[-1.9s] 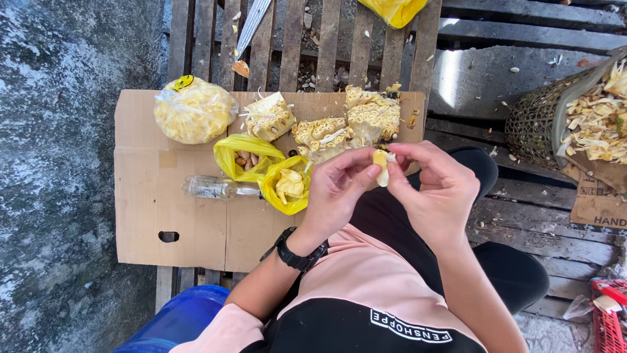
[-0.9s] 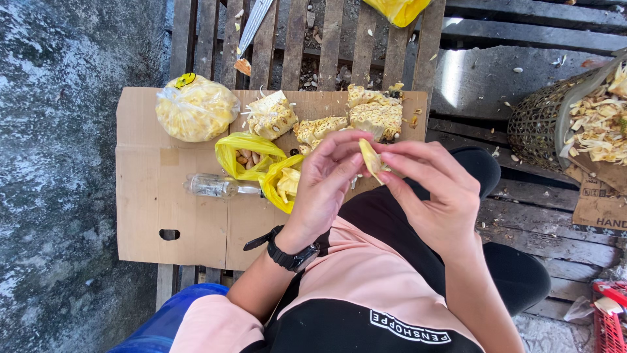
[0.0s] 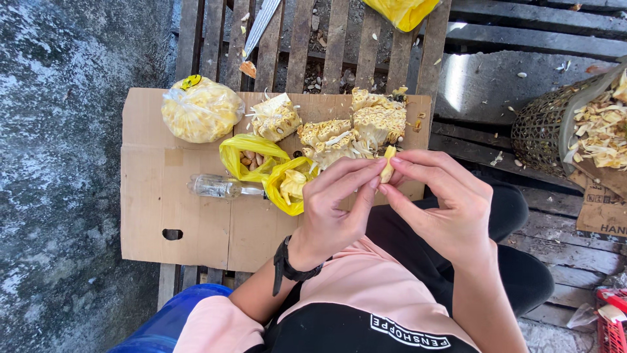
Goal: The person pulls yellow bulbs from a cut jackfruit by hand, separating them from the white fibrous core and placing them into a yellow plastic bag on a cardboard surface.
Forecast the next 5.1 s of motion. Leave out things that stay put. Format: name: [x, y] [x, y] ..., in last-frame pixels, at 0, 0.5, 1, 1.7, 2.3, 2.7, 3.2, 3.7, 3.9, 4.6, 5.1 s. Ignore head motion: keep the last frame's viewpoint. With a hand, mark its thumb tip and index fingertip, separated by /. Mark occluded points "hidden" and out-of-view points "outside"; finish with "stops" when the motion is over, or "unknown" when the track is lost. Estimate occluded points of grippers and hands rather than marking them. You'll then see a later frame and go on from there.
yellow jackfruit bulb: [388, 165] [381, 164] [378, 175] [385, 170] [387, 171] [383, 171] [359, 168] [301, 171] [296, 177] hidden hidden
cut jackfruit chunk with white fibers: [327, 138] [327, 138] [327, 138] [327, 138] [327, 138] [327, 138] [327, 138] [327, 138] [327, 138] [317, 130] [321, 130]
left hand: [374, 179]/[382, 162] [373, 177]/[377, 160] [367, 173]/[373, 161] [378, 182]/[378, 160] [377, 186]/[368, 165] [370, 186]/[363, 174] [360, 175]/[351, 171] [303, 168]/[301, 162] [289, 182]/[294, 175] [339, 168]/[343, 148] [343, 170]/[344, 149]
right hand: [386, 185]/[395, 162] [380, 185]/[390, 157] [379, 187]/[389, 164] [386, 182]/[394, 159] [398, 172]/[388, 158] [406, 164]/[391, 153] [418, 151]/[415, 138] [374, 153]/[362, 146] [359, 152]/[359, 147] [356, 149]/[350, 141] [352, 153]/[349, 145]

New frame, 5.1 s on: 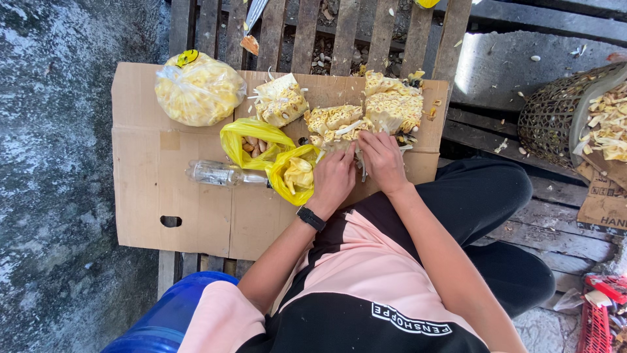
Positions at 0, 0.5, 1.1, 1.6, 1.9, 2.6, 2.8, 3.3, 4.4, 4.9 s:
yellow jackfruit bulb: hidden hidden hidden hidden hidden hidden [411, 151] [396, 165] [408, 184] [407, 178]
left hand: [352, 165]/[354, 143] [347, 162]/[348, 140] [351, 171]/[350, 146] [353, 171]/[348, 151] [349, 161]/[348, 149] [347, 161]/[347, 160] [343, 161]/[342, 156] [394, 165]/[390, 151] [402, 173]/[407, 169] [404, 188]/[412, 169]
right hand: [362, 148]/[360, 140] [356, 154]/[360, 146] [354, 149]/[354, 143] [352, 146]/[355, 137] [357, 145]/[358, 133] [368, 146]/[369, 143] [418, 144]/[409, 145] [409, 163]/[402, 147] [420, 175]/[420, 159] [468, 148]/[465, 130]

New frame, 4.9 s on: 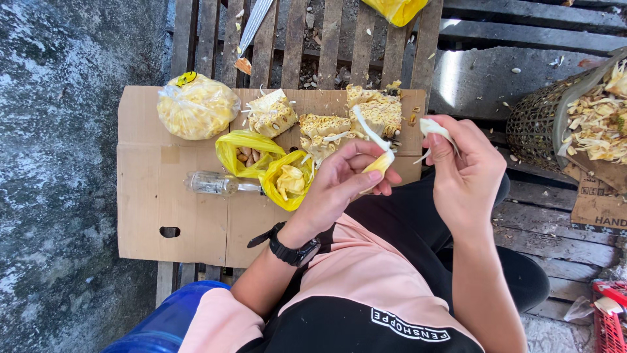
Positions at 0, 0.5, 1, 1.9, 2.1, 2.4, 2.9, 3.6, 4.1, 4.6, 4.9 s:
yellow jackfruit bulb: [378, 165] [382, 162] [361, 149] [379, 161] [386, 159] [386, 159] [348, 132] [352, 154] [338, 150] [330, 153] [317, 155]
left hand: [375, 173]/[383, 156] [373, 164]/[386, 150] [349, 150]/[366, 130] [376, 166]/[378, 143] [386, 172]/[387, 144] [390, 164]/[397, 143] [350, 139]/[346, 117] [339, 155]/[340, 132] [346, 152]/[339, 147] [342, 151]/[335, 141] [326, 157]/[321, 146]
right hand: [430, 134]/[426, 118] [398, 143]/[401, 122] [382, 151]/[373, 128] [390, 163]/[388, 154] [395, 164]/[391, 153] [403, 170]/[398, 159] [380, 155]/[381, 149] [362, 147]/[358, 137] [352, 150]/[348, 140] [348, 152]/[344, 140] [330, 153]/[331, 143]

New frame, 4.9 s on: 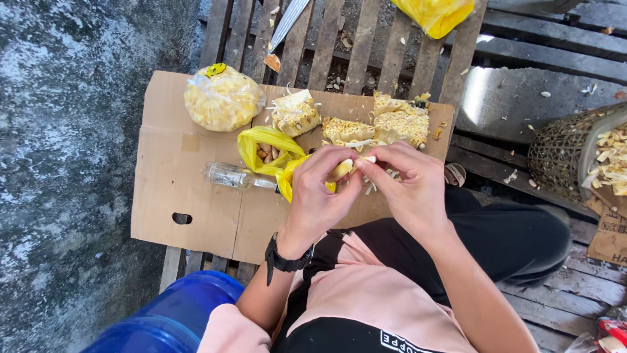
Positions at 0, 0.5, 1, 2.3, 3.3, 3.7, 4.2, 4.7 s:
yellow jackfruit bulb: [349, 167] [348, 162] [348, 157] [366, 153] [363, 164] [372, 165] [342, 150] [359, 159]
left hand: [359, 170]/[355, 158] [359, 159]/[354, 158] [353, 159]/[348, 152] [371, 158]/[365, 152] [357, 164]/[360, 152] [365, 160]/[370, 151] [335, 137]/[334, 134] [356, 160]/[356, 140]
right hand: [363, 166]/[365, 157] [366, 161]/[362, 147] [362, 157]/[366, 145] [389, 156]/[393, 135] [378, 177]/[382, 163] [394, 178]/[394, 160] [402, 162]/[404, 153] [385, 163]/[381, 152]

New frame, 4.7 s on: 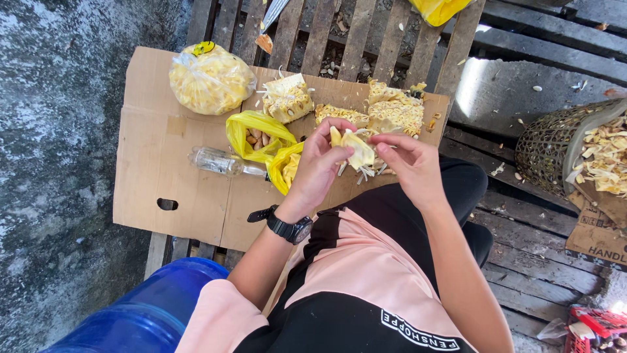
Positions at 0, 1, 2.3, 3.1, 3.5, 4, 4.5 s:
yellow jackfruit bulb: [354, 148] [353, 150] [393, 150] [390, 156] [395, 171] [365, 158] [304, 163]
left hand: [352, 150]/[352, 129] [353, 160]/[353, 139] [363, 131]/[368, 129] [364, 156]/[358, 142] [395, 178]/[399, 153] [352, 162]/[360, 149] [298, 164]/[302, 159]
right hand: [380, 152]/[376, 142] [364, 155]/[359, 145] [426, 167]/[425, 157] [417, 169]/[419, 153] [410, 172]/[405, 158] [395, 158]/[393, 147] [380, 149]/[378, 140]

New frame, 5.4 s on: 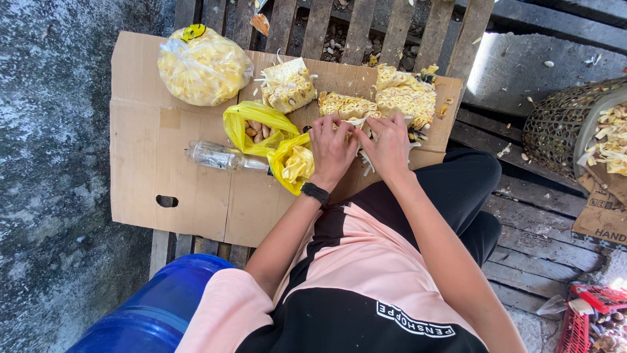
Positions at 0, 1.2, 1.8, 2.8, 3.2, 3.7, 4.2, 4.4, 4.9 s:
yellow jackfruit bulb: hidden hidden [417, 152] [450, 203] [401, 157] [415, 182] [433, 197] [442, 197] [430, 207]
cut jackfruit chunk with white fibers: [348, 113] [347, 114] [369, 148] stops
left hand: [354, 136]/[351, 130] [354, 134]/[353, 133] [414, 164]/[415, 150] [433, 206]/[440, 194] [382, 166]/[385, 147] [405, 188]/[407, 176] [418, 209]/[427, 200] [425, 208]/[429, 198] [428, 219]/[431, 198]
right hand: [359, 132]/[368, 120] [372, 140]/[375, 140] [419, 170]/[417, 155] [467, 206]/[467, 194] [414, 164]/[412, 150] [426, 192]/[430, 179] [423, 199]/[432, 195] [426, 196]/[432, 193] [437, 209]/[447, 198]

